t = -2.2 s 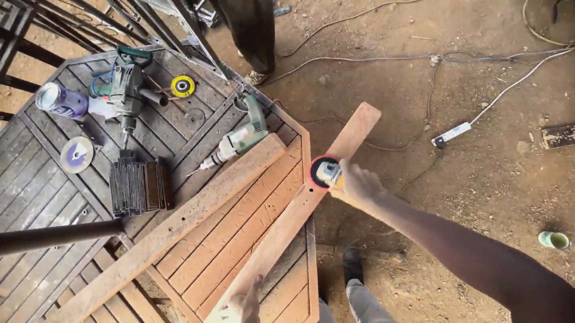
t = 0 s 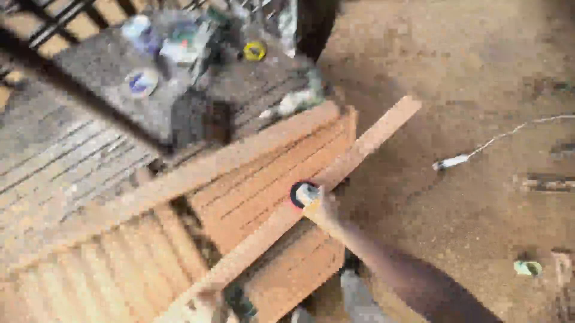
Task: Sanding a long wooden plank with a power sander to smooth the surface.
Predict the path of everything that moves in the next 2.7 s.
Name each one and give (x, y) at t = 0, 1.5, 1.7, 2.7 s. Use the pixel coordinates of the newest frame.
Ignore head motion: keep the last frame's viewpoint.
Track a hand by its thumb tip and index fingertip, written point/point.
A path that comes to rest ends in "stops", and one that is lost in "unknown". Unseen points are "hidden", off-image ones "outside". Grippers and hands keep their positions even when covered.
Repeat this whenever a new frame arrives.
yellow angle grinder with red sanding disc: (310, 197) (389, 126) (391, 127) (356, 174)
long thin wooden plank with drilled holes: (256, 244) (283, 224) (285, 219) (287, 220)
left hand: (227, 305)/(209, 306) (258, 255)/(232, 274) (257, 255)/(240, 275) (259, 254)/(232, 271)
right hand: (305, 211)/(321, 193) (381, 136)/(404, 126) (380, 138)/(401, 132) (352, 188)/(366, 172)

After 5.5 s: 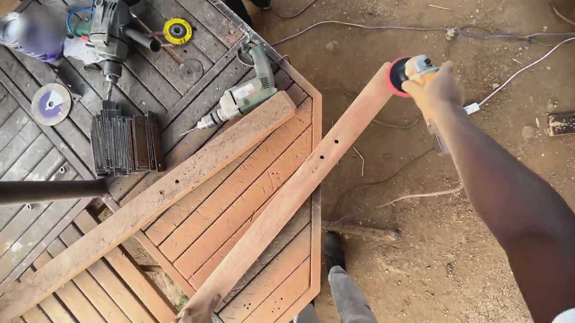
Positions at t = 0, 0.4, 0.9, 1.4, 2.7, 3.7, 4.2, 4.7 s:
yellow angle grinder with red sanding disc: (420, 74) (340, 140) (239, 278) outside (256, 256) (238, 289) (258, 280) outside
long thin wooden plank with drilled holes: hidden (253, 245) (229, 272) (204, 303) (231, 274) (242, 261) (240, 267) outside
right hand: (406, 89)/(439, 72) (331, 155)/(355, 133) (234, 299)/(252, 263) outside (248, 273)/(272, 253) (233, 311)/(251, 280) (251, 300)/(269, 271) outside

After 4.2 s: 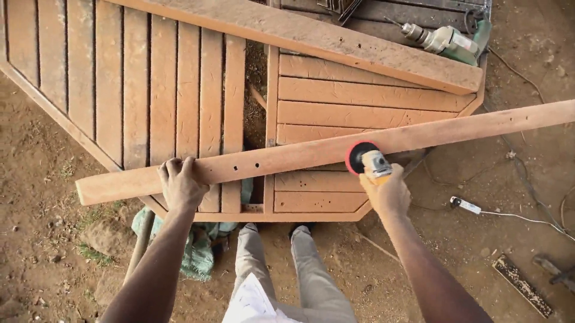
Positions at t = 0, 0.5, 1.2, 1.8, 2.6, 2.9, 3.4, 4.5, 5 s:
yellow angle grinder with red sanding disc: (376, 167) (294, 167) (153, 183) (315, 175) (193, 173) (144, 184) (77, 200) (107, 190) (166, 193)
long thin wooden plank with drilled holes: (337, 150) (308, 156) (270, 164) (281, 157) (260, 161) (245, 167) (217, 179) (219, 183) (217, 188)
left hand: (205, 186)/(191, 159) (164, 193)/(100, 182) (56, 202)/(84, 195) (74, 193)/(73, 210) (73, 206)/(101, 199) (62, 222)/(102, 199) (50, 230)/(100, 193) (60, 227)/(102, 192) (56, 231)/(97, 196)
right hand: (359, 175)/(388, 168) (280, 182)/(311, 167) (150, 203)/(171, 172) (293, 191)/(332, 183) (181, 196)/(210, 167) (134, 208)/(160, 175) (75, 224)/(96, 185) (107, 216)/(127, 176) (156, 214)/(187, 188)

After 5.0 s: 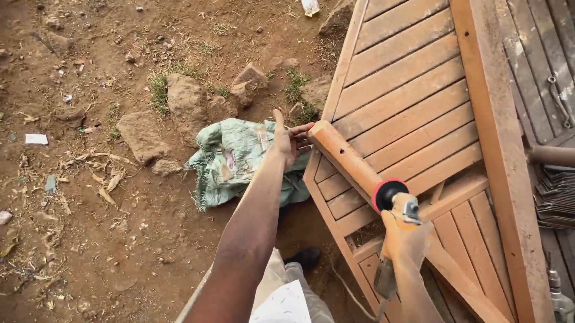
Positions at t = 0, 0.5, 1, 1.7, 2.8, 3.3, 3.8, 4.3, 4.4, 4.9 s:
yellow angle grinder with red sanding disc: (405, 212) (341, 140) (337, 144) (355, 143) (352, 129) (426, 222) (374, 174) (417, 231) (437, 254) (395, 203)
long thin wooden plank with drilled holes: (427, 247) (412, 232) (416, 234) (420, 239) (425, 238) (438, 254) (438, 246) (457, 264) (463, 269) (470, 272)
left hand: (272, 111)/(314, 125) (262, 114)/(311, 124) (264, 111)/(313, 124) (275, 109)/(314, 125) (314, 122)/(312, 125) (314, 122)/(312, 125) (306, 114)/(313, 123) (329, 131)/(314, 124) (331, 131)/(315, 124) (334, 128)/(319, 123)
right hand: (385, 214)/(415, 225) (324, 155)/(359, 144) (322, 160)/(355, 150) (339, 156)/(374, 151) (336, 143)/(370, 136) (403, 223)/(437, 234) (357, 182)/(389, 182) (395, 229)/(429, 240) (415, 249)/(447, 267) (384, 211)/(407, 214)

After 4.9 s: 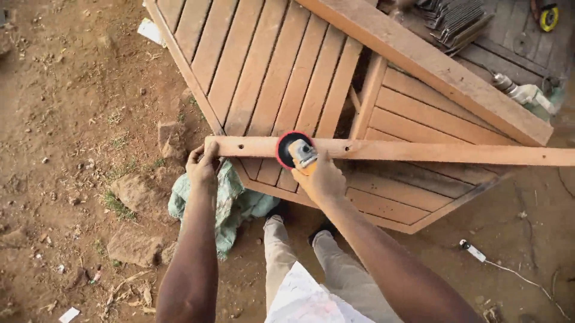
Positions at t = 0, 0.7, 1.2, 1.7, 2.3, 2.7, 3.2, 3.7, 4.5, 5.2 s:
yellow angle grinder with red sanding disc: (304, 156) (361, 150) (460, 159) (384, 155) (423, 153) (480, 154) (396, 149) (441, 154) (429, 153) (440, 173)
long thin wooden plank with drilled holes: (409, 152) (432, 150) (431, 150) (424, 153) (436, 151) (429, 152) (414, 151) (414, 152) stops
left hand: (217, 140)/(208, 144) (257, 132)/(214, 132) (272, 139)/(227, 128) (279, 143)/(228, 138) (297, 159)/(259, 153) (291, 160)/(246, 143) (282, 146)/(222, 130) (267, 136)/(217, 130) (257, 133)/(216, 128) (252, 136)/(213, 128)
right hand: (297, 171)/(322, 154) (353, 160)/(375, 153) (444, 164)/(471, 166) (378, 167)/(397, 160) (411, 163)/(434, 160) (463, 159)/(488, 162) (390, 160)/(408, 154) (427, 161)/(453, 160) (417, 162)/(439, 162) (433, 181)/(452, 178)

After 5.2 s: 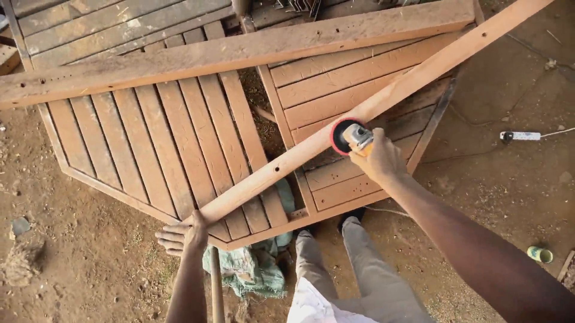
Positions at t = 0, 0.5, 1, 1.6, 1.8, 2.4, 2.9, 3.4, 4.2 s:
yellow angle grinder with red sanding disc: (358, 140) (351, 135) (465, 65) (480, 47) (479, 48) (472, 60) (375, 128) (371, 123) (406, 101)
long thin wooden plank with drilled holes: (350, 121) (361, 117) (389, 99) (382, 99) (379, 102) (377, 108) (321, 156) (322, 147) (327, 143)
left hand: (197, 212)/(165, 227) (247, 209)/(212, 223) (304, 156)/(286, 185) (298, 159)/(248, 190) (299, 158)/(248, 186) (327, 155)/(318, 135) (262, 214)/(251, 194) (261, 197)/(216, 216) (255, 198)/(221, 219)
right hand: (354, 153)/(374, 136) (346, 148)/(368, 131) (448, 81)/(475, 73) (465, 63)/(494, 50) (463, 66)/(490, 57) (457, 74)/(484, 67) (375, 142)/(392, 122) (367, 140)/(385, 121) (400, 116)/(420, 103)

